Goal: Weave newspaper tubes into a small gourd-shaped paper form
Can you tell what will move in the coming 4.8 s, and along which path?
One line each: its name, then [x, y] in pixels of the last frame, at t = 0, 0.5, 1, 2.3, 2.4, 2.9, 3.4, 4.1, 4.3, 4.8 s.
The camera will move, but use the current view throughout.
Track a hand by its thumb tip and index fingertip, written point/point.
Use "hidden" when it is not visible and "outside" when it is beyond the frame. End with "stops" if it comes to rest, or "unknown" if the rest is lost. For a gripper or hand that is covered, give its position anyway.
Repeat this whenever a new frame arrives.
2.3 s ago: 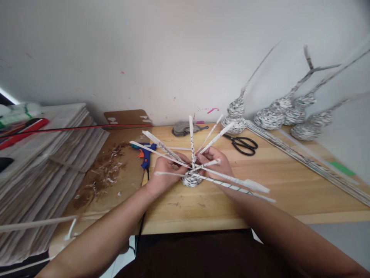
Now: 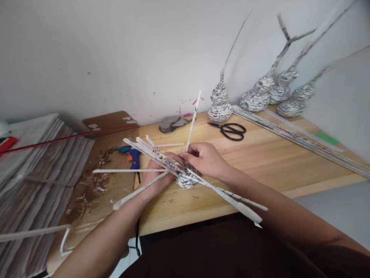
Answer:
partly woven newspaper gourd with protruding tubes: [184, 175] [180, 171] [180, 169] [177, 169] [179, 170] [181, 170] [183, 168] [189, 175] [190, 178] [191, 178]
left hand: [184, 167]/[184, 167] [178, 161]/[179, 165] unknown
right hand: [181, 154]/[188, 161] [183, 159]/[185, 164] [189, 162]/[189, 163] [182, 165]/[177, 166] [180, 166]/[174, 168] [180, 165]/[177, 165] [182, 146]/[188, 148] [183, 149]/[187, 151] [183, 151]/[186, 154] [183, 153]/[187, 155]

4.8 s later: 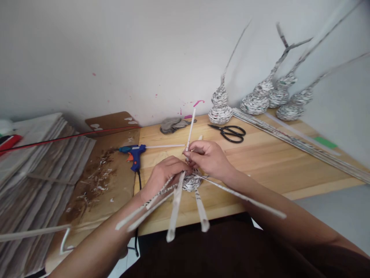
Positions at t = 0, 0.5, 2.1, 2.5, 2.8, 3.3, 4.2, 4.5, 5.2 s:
partly woven newspaper gourd with protruding tubes: [190, 178] [190, 177] [179, 165] [181, 167] [181, 168] [178, 170] [176, 167] [178, 167] [177, 170]
left hand: [188, 173]/[193, 175] [187, 171]/[183, 172] [178, 157]/[179, 157] [178, 160]/[180, 161] [181, 161]/[182, 165] [178, 162]/[179, 168] [175, 161]/[176, 161] [175, 161]/[177, 161] [177, 162]/[181, 163]
right hand: [183, 154]/[187, 156] [184, 159]/[187, 160] [184, 157]/[186, 161] [183, 153]/[182, 156] [178, 151]/[185, 154] [180, 158]/[184, 160] [187, 162]/[178, 162] [190, 159]/[179, 159] [185, 156]/[182, 158]

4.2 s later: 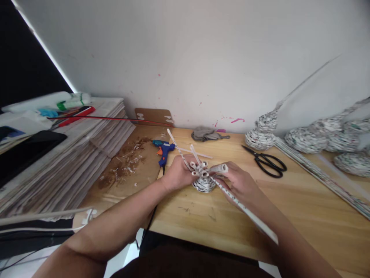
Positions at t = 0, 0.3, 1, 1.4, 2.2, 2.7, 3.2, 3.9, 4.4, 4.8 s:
partly woven newspaper gourd with protruding tubes: [203, 178] [205, 179] [204, 182] [206, 182] [207, 182] [206, 183] [206, 184] [209, 172] [204, 171] [207, 174]
left hand: [204, 171]/[204, 172] [203, 171]/[205, 172] [208, 174]/[210, 176] [207, 175]/[211, 177] [208, 175]/[210, 178] [205, 174]/[207, 179] [208, 174]/[209, 177] [205, 165]/[206, 164] [204, 161]/[205, 161] [206, 166]/[208, 165]
right hand: [216, 178]/[207, 174] [219, 176]/[208, 171] [216, 170]/[211, 171] [216, 171]/[212, 172] [217, 170]/[211, 170] [217, 172]/[212, 175] [214, 175]/[208, 177] [216, 163]/[218, 166] [212, 179]/[205, 170] [211, 174]/[211, 173]

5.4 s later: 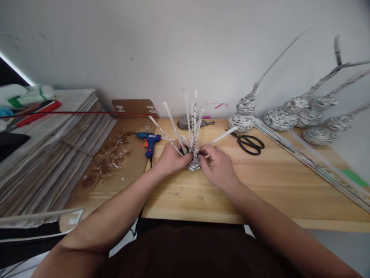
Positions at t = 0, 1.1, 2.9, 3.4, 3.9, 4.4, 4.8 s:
partly woven newspaper gourd with protruding tubes: [194, 159] [193, 160] [192, 162] [190, 164] stops
left hand: [192, 153]/[195, 153] [195, 155]/[196, 156] [189, 156]/[198, 157] [188, 155]/[197, 160] [185, 158]/[195, 160] [194, 159]/[197, 158] [193, 157]/[192, 161]
right hand: [201, 155]/[196, 153] [203, 156]/[197, 152] [200, 156]/[197, 153] [195, 160]/[196, 155] [196, 155]/[195, 155] [197, 156]/[196, 159] [198, 161]/[194, 158]

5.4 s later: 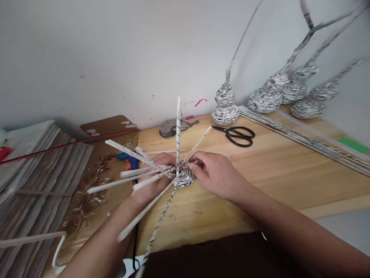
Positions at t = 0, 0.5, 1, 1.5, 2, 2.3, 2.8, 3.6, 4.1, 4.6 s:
partly woven newspaper gourd with protruding tubes: [183, 174] [187, 175] [185, 176] [183, 176] [182, 179] [182, 177] [183, 175] [184, 179] [186, 184] [184, 177]
right hand: [191, 166]/[191, 167] [185, 161]/[186, 161] [186, 163]/[190, 163] [184, 168]/[184, 173] [187, 168]/[184, 166] [187, 168]/[185, 168] [186, 161]/[188, 162] [188, 165]/[184, 164] [188, 175]/[186, 186] [191, 160]/[194, 160]

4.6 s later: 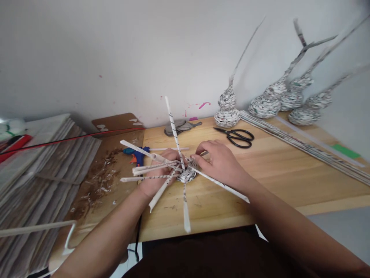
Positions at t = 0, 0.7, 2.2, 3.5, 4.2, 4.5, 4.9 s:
left hand: [181, 164]/[185, 166] [183, 166]/[184, 165] [183, 173]/[186, 178] [177, 166]/[180, 167] [181, 168]/[180, 168] unknown
right hand: [193, 156]/[196, 157] [194, 169]/[190, 174] [188, 164]/[189, 166] [189, 171]/[190, 169] [185, 163]/[186, 164] [187, 167]/[184, 165] [183, 163]/[186, 164]

